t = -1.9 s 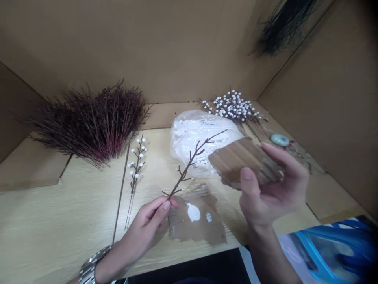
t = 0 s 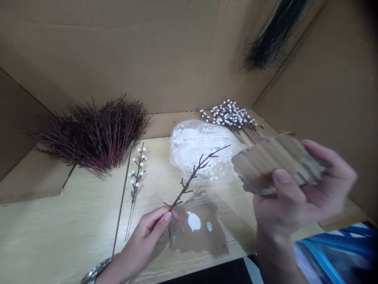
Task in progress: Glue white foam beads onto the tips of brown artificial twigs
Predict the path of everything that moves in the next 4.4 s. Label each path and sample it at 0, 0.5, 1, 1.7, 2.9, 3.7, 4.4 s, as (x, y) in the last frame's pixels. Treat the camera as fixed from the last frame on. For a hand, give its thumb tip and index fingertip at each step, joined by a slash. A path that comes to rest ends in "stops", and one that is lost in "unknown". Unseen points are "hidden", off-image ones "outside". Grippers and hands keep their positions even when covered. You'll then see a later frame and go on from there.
small torn cardboard piece: (278, 163) (243, 164) (240, 164) (282, 159) (236, 158) (255, 172) (243, 171)
right hand: (279, 169)/(316, 143) (235, 171)/(261, 140) (235, 170)/(257, 141) (277, 164)/(319, 137) (238, 159)/(249, 138) (246, 178)/(296, 167) (238, 174)/(277, 162)

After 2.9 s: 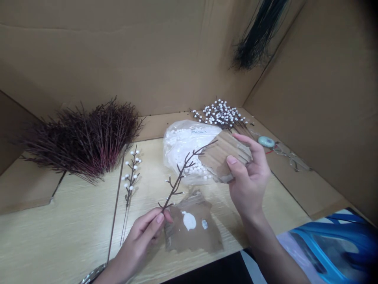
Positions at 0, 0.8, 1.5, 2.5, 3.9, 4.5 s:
brown branched artificial twig: (182, 170) (186, 171) (187, 172) (188, 177) (187, 177) (184, 172)
small torn cardboard piece: (224, 156) (240, 169) (229, 168) (250, 161) (247, 162) (259, 162)
right hand: (226, 157)/(235, 137) (234, 175)/(274, 162) (226, 171)/(258, 158) (240, 165)/(287, 143) (241, 168)/(281, 146) (252, 165)/(293, 146)

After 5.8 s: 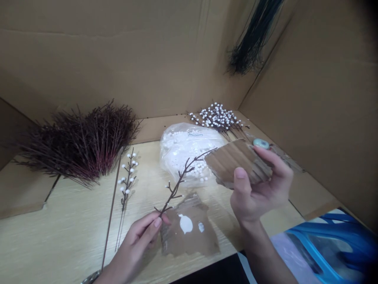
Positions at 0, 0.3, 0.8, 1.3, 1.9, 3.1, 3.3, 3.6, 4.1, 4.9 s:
brown branched artificial twig: (182, 175) (182, 175) (183, 175) (182, 176) (182, 174) (171, 170) (170, 170) (171, 171) (162, 167) (149, 162)
small torn cardboard piece: (238, 164) (237, 165) (244, 164) (242, 203) (222, 232) (214, 238) stops
left hand: (161, 216)/(168, 227) (160, 217)/(168, 227) (161, 217)/(168, 227) (161, 217)/(168, 225) (161, 218)/(169, 225) (153, 215)/(163, 221) (153, 214)/(163, 221) (154, 216)/(163, 223) (149, 212)/(160, 210) (139, 204)/(148, 197)
right hand: (238, 168)/(260, 148) (237, 170)/(260, 148) (240, 169)/(262, 149) (244, 199)/(251, 182) (225, 226)/(225, 209) (209, 172)/(205, 170) (208, 173)/(202, 175) (208, 171)/(203, 175) (198, 160)/(198, 157) (180, 188)/(181, 184)

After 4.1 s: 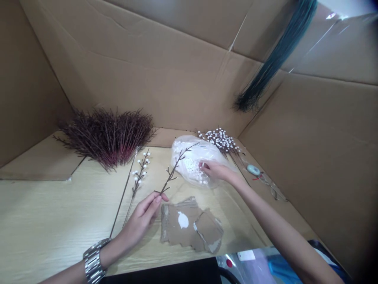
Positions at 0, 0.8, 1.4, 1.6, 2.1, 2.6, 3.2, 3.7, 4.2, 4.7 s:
brown branched artificial twig: (175, 166) (167, 159) (169, 159) (169, 161) (170, 164) (172, 166) stops
white foam bead: hidden (190, 179) (168, 185) (167, 185) (164, 187) (163, 190) stops
left hand: (161, 197)/(166, 201) (155, 188)/(160, 187) (156, 187)/(154, 194) (158, 188)/(156, 193) (158, 192)/(155, 197) (159, 194)/(157, 197) (159, 194)/(158, 197) (160, 194)/(158, 198) (161, 191)/(160, 195) (161, 192)/(161, 196)
right hand: (200, 170)/(201, 168) (190, 181)/(190, 180) (168, 187)/(168, 183) (168, 186)/(165, 183) (164, 189)/(161, 186) (164, 192)/(160, 188) (164, 193)/(161, 185) (207, 167)/(204, 168) (199, 164)/(199, 165) (205, 157)/(202, 156)

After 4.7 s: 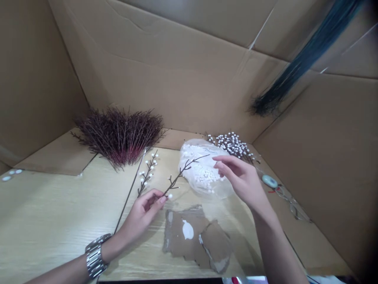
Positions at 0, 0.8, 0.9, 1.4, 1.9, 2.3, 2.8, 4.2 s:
brown branched artificial twig: (181, 172) (186, 176) (185, 176) (191, 182) (188, 185) (185, 184) (190, 189) (187, 179)
white foam bead: (170, 196) (172, 197) (172, 196) (168, 196) (163, 201) (162, 201) (163, 205) (162, 201)
left hand: (167, 197)/(167, 202) (167, 199)/(167, 202) (167, 199)/(168, 200) (170, 203)/(170, 192) (171, 210)/(168, 207) (171, 208)/(164, 208) (172, 213)/(165, 212) (169, 208)/(165, 208)
right hand: (217, 164)/(213, 163) (210, 156)/(214, 168) (210, 157)/(215, 171) (208, 156)/(212, 165) (202, 156)/(206, 164) (208, 155)/(208, 163) (203, 159)/(206, 167) (179, 200)/(176, 195)

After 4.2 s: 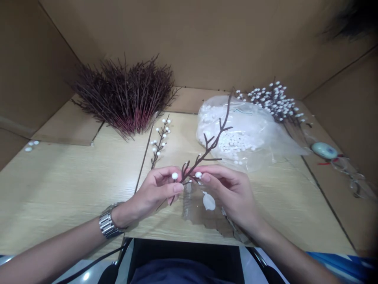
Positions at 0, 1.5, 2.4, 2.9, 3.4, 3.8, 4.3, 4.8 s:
brown branched artificial twig: (208, 150) (206, 149) (205, 148) (203, 145) (200, 142) (200, 143) (200, 144) (198, 138)
white foam bead: (175, 176) (176, 171) (175, 171) (173, 170) (168, 168) stops
white foam bead: (198, 175) (192, 174) (192, 175) (190, 173) (185, 171) stops
left hand: (185, 187)/(180, 184) (186, 179)/(182, 180) (184, 178)/(181, 178) (183, 177)/(180, 176) (180, 177)/(175, 175) (181, 177)/(175, 176) (182, 177)/(175, 176) (181, 173)/(177, 175)
right hand: (198, 177)/(194, 171) (192, 176)/(188, 171) (193, 178)/(191, 172) (190, 173)/(188, 170) (187, 172)/(183, 167) (185, 173)/(183, 171) (184, 173)/(182, 171) (184, 177)/(184, 168)

